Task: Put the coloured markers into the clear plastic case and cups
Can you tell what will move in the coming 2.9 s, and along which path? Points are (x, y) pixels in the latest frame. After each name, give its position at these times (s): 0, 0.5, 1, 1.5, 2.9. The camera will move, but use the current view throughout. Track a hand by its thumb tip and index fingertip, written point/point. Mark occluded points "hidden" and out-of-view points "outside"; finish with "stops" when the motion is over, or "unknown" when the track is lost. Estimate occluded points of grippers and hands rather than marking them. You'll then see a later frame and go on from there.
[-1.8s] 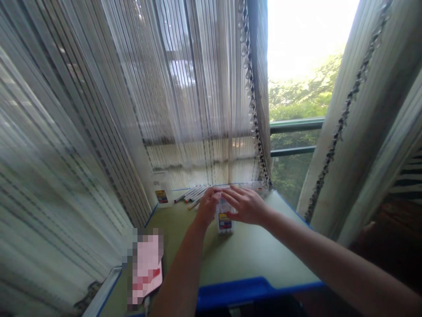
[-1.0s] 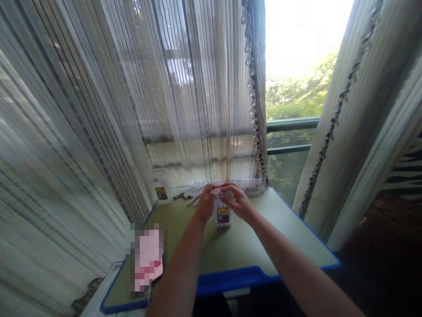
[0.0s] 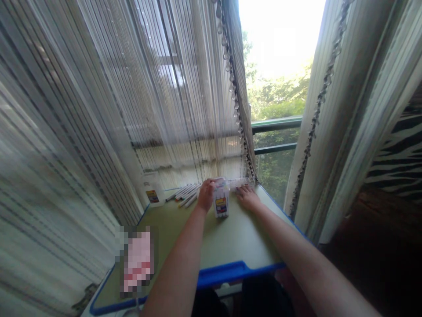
small clear case filled with markers: (221, 199) (223, 186) (226, 174) (237, 170) (244, 174)
left hand: (214, 182)/(218, 184) (218, 171)/(221, 173) (222, 161)/(223, 163) (233, 157)/(235, 159) (241, 157)/(241, 154)
right hand: (238, 196)/(238, 187) (245, 202)/(242, 199) (245, 203)/(244, 201) (242, 203)/(241, 200) (243, 201)/(241, 197)

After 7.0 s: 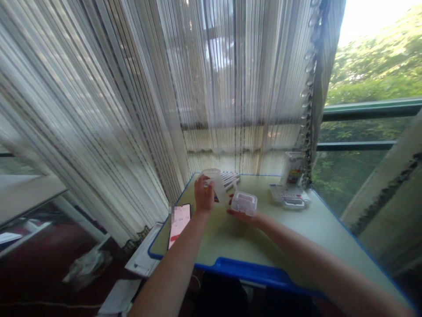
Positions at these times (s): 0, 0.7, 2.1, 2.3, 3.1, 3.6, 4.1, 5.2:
clear plastic tub with label: (216, 187) (225, 183) hidden (256, 193) (258, 194) (258, 194) hidden (251, 189)
clear plastic lid with handle: (262, 187) (271, 190) (277, 190) (277, 190) (277, 190) (277, 190) (277, 190) hidden
white marker with red ends: (235, 188) (235, 188) (239, 190) (238, 188) (263, 148) (268, 156) (275, 166) (259, 196)
left hand: (210, 181)/(209, 180) (227, 181)/(223, 176) (242, 197)/(238, 199) (237, 195)/(236, 198) (262, 160)/(259, 159) (267, 172)/(263, 165) unknown

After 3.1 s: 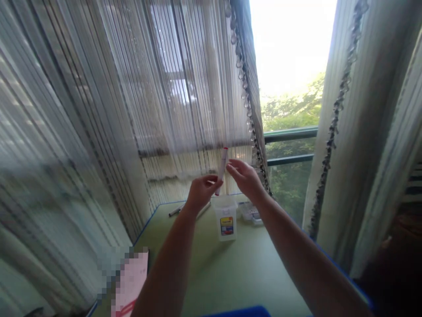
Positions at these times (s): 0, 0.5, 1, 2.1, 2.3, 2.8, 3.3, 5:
white marker with red ends: (222, 171) (227, 178) (232, 186) (227, 221) (226, 222) (227, 221) (229, 219) (236, 216)
left hand: (224, 183)/(222, 182) (230, 193)/(227, 187) unknown
right hand: (227, 167)/(226, 164) (227, 174)/(228, 172) (236, 181)/(235, 167) (229, 224)/(225, 220) (228, 224)/(225, 221) (227, 223)/(230, 221) (231, 222)/(228, 218) (231, 223)/(233, 204)

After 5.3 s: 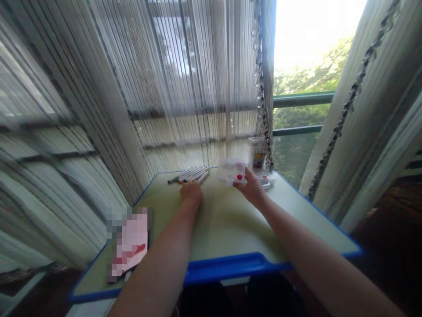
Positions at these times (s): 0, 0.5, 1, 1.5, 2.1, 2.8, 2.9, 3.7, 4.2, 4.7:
white marker with green ends: (201, 179) (204, 160) (203, 156) (205, 145) (209, 152) (208, 177) (216, 175) (225, 179) (221, 182) (225, 184)
left hand: (198, 188)/(197, 186) (196, 169)/(196, 164) (197, 164)/(189, 156) (195, 157)/(189, 161) (211, 167)/(212, 163) (224, 171)/(221, 167) (229, 175)/(226, 173) (233, 178)/(228, 181) (230, 182)/(228, 182) (229, 181)/(227, 178)

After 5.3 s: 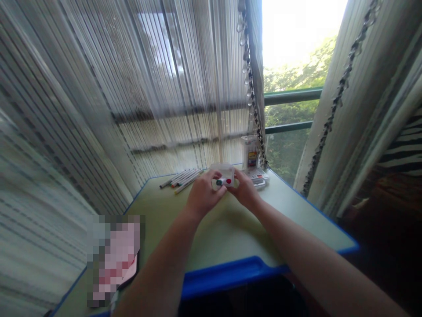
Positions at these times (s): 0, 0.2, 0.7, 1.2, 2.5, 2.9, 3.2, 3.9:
white marker with yellow ends: (187, 184) (187, 184) (187, 184) (187, 184) (188, 185) (187, 178) (183, 172) (180, 178)
left hand: (223, 187)/(224, 178) (224, 186)/(225, 180) (224, 186)/(227, 178) (224, 188)/(226, 184) (185, 192)/(186, 192) (187, 174)/(185, 169) (193, 171)/(190, 170) (182, 167)/(186, 169)

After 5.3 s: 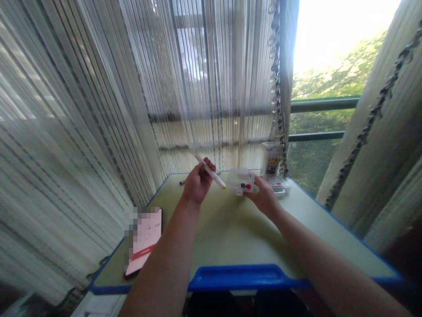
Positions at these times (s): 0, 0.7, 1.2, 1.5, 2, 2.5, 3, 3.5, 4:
white marker with yellow ends: (208, 169) (208, 167) (231, 178) (238, 178) stops
left hand: (204, 163)/(206, 160) (206, 159)/(199, 163) (240, 181)/(233, 176) (242, 181)/(237, 176) (243, 183)/(242, 178) stops

